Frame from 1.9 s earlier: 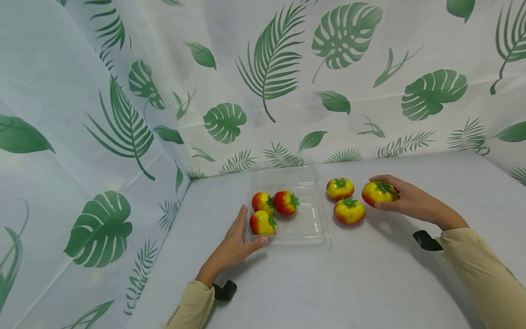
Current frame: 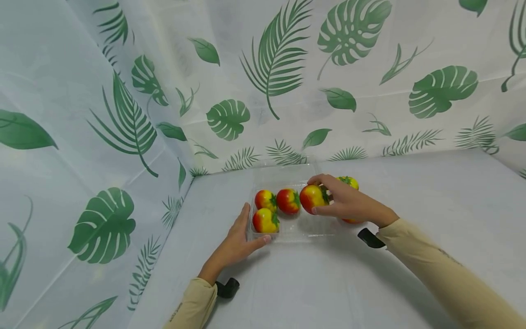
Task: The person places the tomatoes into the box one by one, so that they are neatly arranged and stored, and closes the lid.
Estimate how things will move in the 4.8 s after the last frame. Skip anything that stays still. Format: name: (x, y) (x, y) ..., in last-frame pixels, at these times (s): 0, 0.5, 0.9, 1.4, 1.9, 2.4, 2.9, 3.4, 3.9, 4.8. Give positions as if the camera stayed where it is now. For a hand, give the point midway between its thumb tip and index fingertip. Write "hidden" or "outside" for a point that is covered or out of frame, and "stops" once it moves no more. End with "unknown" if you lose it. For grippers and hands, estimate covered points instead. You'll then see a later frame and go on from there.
red and yellow tomato: (314, 198) (295, 210) (291, 217) stops
right hand: (318, 198) (300, 209) (296, 214) (295, 217) (296, 218) (307, 206) (329, 184) (343, 175) (347, 182) (347, 185)

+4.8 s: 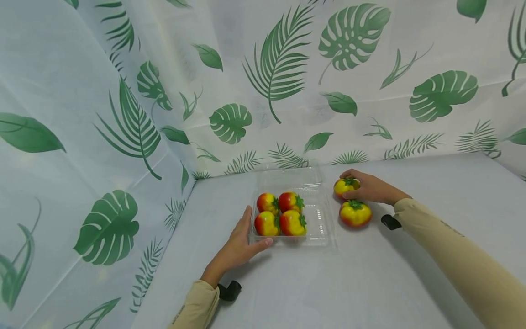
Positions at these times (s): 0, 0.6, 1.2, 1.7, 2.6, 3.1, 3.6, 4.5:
red and yellow tomato: (347, 188) (349, 182) (337, 179) (323, 183) (315, 197) (313, 201) stops
right hand: (349, 188) (353, 179) (340, 175) (329, 180) (321, 196) (319, 201) (319, 198) (333, 184)

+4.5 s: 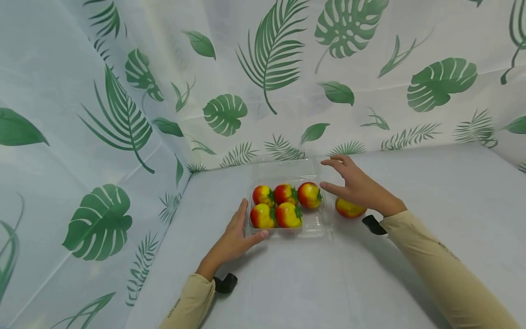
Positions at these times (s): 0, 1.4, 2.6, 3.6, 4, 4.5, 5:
red and yellow tomato: (350, 207) (348, 201) (326, 189) (311, 207) (311, 212) stops
right hand: (330, 177) (348, 204) (326, 190) (316, 207) (315, 212) (317, 214) (329, 180)

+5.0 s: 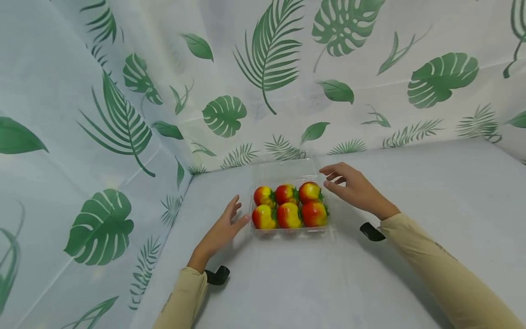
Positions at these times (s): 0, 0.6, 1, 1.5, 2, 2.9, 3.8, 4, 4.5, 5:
clear plastic box with hinged lid: (288, 200) (288, 200) (288, 200) (287, 195) (287, 189) (288, 200) (288, 205) stops
left hand: (253, 204) (254, 185) (255, 186) (257, 185) (258, 183) (257, 191) (257, 196) (257, 200) (255, 216) (259, 226)

